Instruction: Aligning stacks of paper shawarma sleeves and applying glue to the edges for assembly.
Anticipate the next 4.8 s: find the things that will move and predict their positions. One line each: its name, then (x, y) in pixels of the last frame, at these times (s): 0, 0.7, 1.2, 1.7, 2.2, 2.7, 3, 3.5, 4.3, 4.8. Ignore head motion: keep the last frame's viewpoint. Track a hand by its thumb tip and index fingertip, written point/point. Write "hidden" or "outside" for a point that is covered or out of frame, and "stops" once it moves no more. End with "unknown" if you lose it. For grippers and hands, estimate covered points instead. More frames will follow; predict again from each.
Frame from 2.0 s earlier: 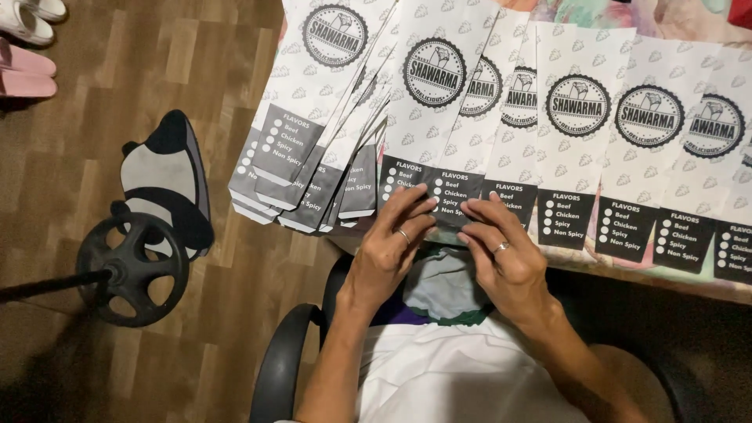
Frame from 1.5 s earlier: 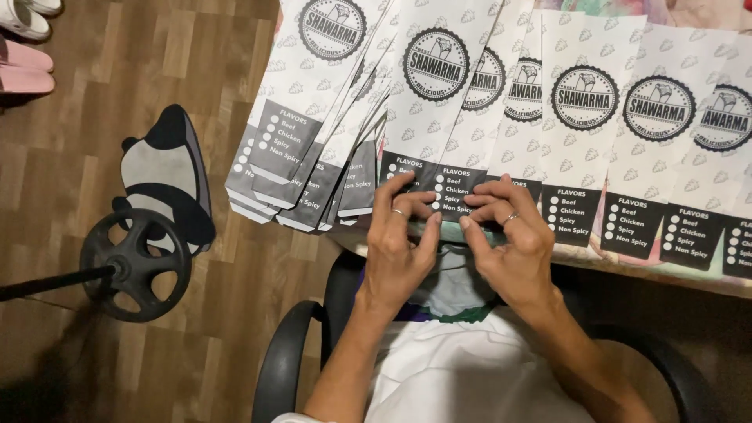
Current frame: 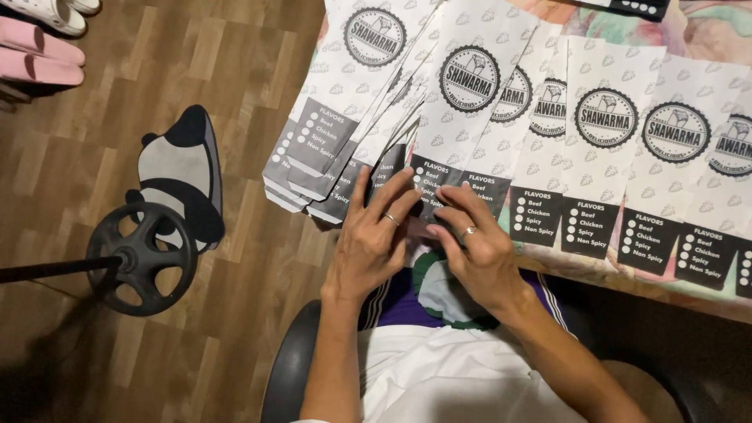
left hand: (402, 223)/(422, 190) (418, 212)/(417, 208) (417, 202)/(410, 207) (433, 205)/(408, 190) (411, 196)/(408, 186) (440, 200)/(418, 181) (415, 196)/(412, 183) (463, 184)/(459, 161) (595, 213)/(583, 164) (484, 272)/(483, 272)
right hand: (427, 223)/(434, 212) (437, 221)/(442, 217) (441, 208)/(448, 214) (441, 206)/(452, 213) (429, 206)/(447, 197) (455, 210)/(451, 200) (457, 212)/(458, 203) (590, 202)/(626, 159) (669, 282)/(677, 233) (506, 277)/(513, 283)

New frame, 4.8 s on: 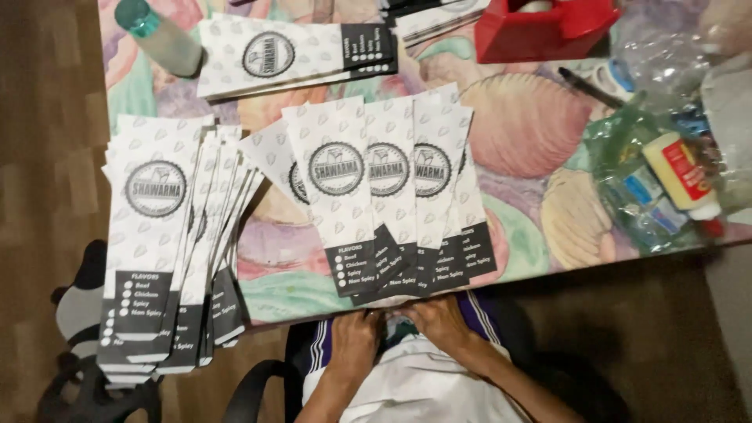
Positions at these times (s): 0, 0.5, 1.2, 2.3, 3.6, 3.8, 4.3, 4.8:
batch of paper shawarma sleeves: (376, 194) (376, 194) (376, 194) (392, 182) (391, 204) (386, 191) (411, 222) (424, 221)
left hand: (377, 316)/(377, 315) (379, 302)/(366, 311) (362, 333)/(365, 327) (382, 209)/(324, 176) (365, 202)/(345, 159) (414, 211)/(385, 162) (361, 232)/(320, 187) (371, 232)/(334, 186)
right hand: (399, 309)/(409, 310) (408, 298)/(407, 288) (417, 324)/(413, 323) (412, 202)/(444, 175) (465, 258)/(503, 189) (454, 239)/(487, 196) (517, 234)/(530, 224) (520, 235)/(536, 202)

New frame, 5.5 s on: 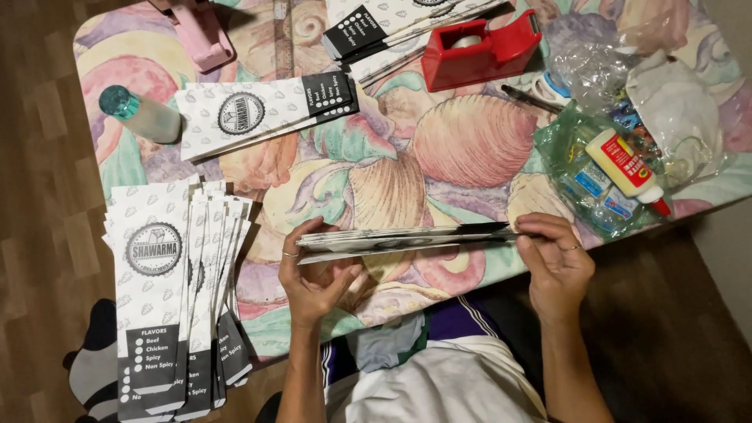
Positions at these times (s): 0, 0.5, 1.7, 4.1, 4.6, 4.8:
batch of paper shawarma sleeves: (407, 241) (407, 238) (402, 245) hidden hidden (405, 292)
left hand: (357, 263)/(311, 219) (366, 264)/(321, 223) (349, 260)/(332, 223) unknown
right hand: (521, 233)/(527, 227) (514, 238)/(516, 214) (482, 243)/(486, 213) (575, 254)/(572, 251) (447, 302)/(460, 293) (433, 262)/(432, 257)

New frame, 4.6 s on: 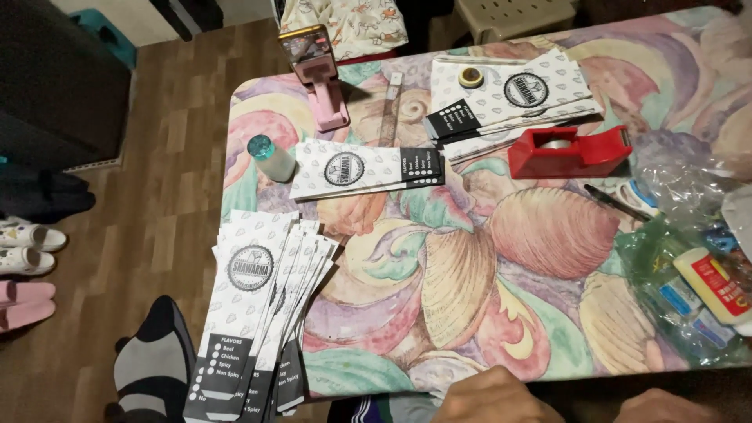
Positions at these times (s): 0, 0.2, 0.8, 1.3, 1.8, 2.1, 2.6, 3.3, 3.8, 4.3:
batch of paper shawarma sleeves: hidden (489, 401) (521, 386) (535, 384) (484, 275) (419, 174) (370, 167) stops
paper shawarma sleeve: hidden hidden hidden hidden hidden hidden (325, 288) (466, 268) (477, 273) (476, 280)
right hand: (518, 417)/(532, 409) (527, 383)/(519, 373) (570, 402)/(565, 380) (575, 378)/(554, 340) (583, 270)/(598, 249) (506, 187)/(522, 171) (433, 198)/(438, 174) (478, 343)/(467, 321) (496, 394)/(491, 366) (503, 386)/(500, 379)

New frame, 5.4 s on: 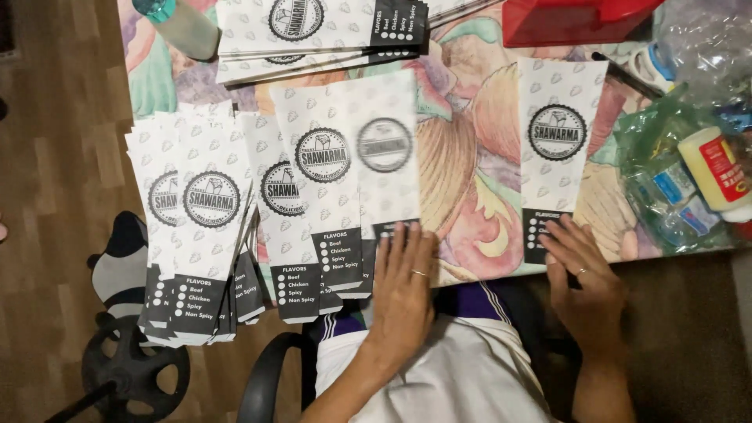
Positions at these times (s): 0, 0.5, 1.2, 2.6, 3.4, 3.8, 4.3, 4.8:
paper shawarma sleeve: (555, 159) (570, 148) (570, 148) (586, 151) stops
paper shawarma sleeve: (389, 174) (455, 166) (459, 167) (514, 159) (510, 159) (529, 158) stops
paper shawarma sleeve: (327, 182) (327, 182) (327, 182) (327, 182) (433, 167) (460, 157) (464, 155) (465, 161)
left hand: (415, 276)/(429, 234) (467, 283)/(462, 262) (473, 276)/(467, 272) (516, 263)/(529, 236) (469, 245)/(459, 213) (485, 239)/(491, 203) (479, 272)/(474, 259) (477, 271)/(472, 265)
right hand: (554, 252)/(539, 240) (493, 276)/(495, 262) (482, 272)/(481, 268) (589, 254)/(582, 235) (510, 256)/(507, 243) (520, 261)/(514, 247) (475, 278)/(476, 257) (485, 274)/(487, 264)

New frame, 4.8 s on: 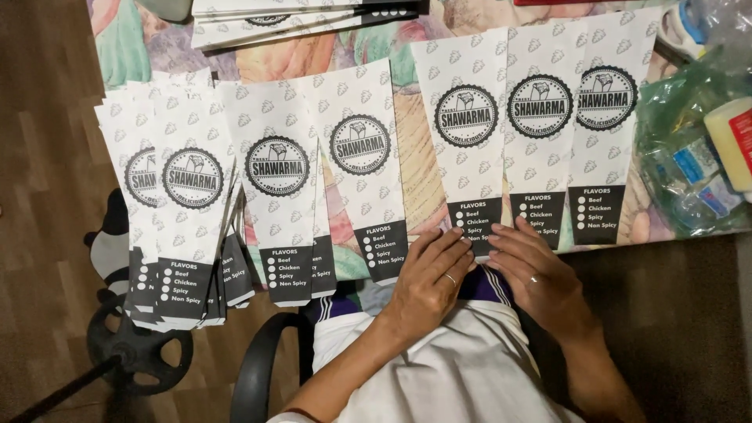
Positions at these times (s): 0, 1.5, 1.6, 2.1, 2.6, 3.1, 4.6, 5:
paper shawarma sleeve: (365, 172) (415, 146) (416, 149) (416, 149) (413, 151) stops
paper shawarma sleeve: (278, 194) (278, 194) (278, 194) (278, 194) (278, 194) (323, 186) (357, 161) (357, 160)
left hand: (477, 261)/(473, 255) (443, 250)/(436, 228) (434, 262)/(431, 247) (432, 265)/(428, 258) (411, 259)/(425, 248) (391, 250)/(343, 212) (376, 273)/(373, 266) (366, 266)/(372, 258)
right hand: (486, 263)/(488, 253) (492, 256)/(470, 243) (476, 262)/(458, 250) (438, 266)/(437, 259) (442, 254)/(439, 254) (445, 258)/(435, 258) (386, 269)/(389, 265) (389, 262)/(390, 260)

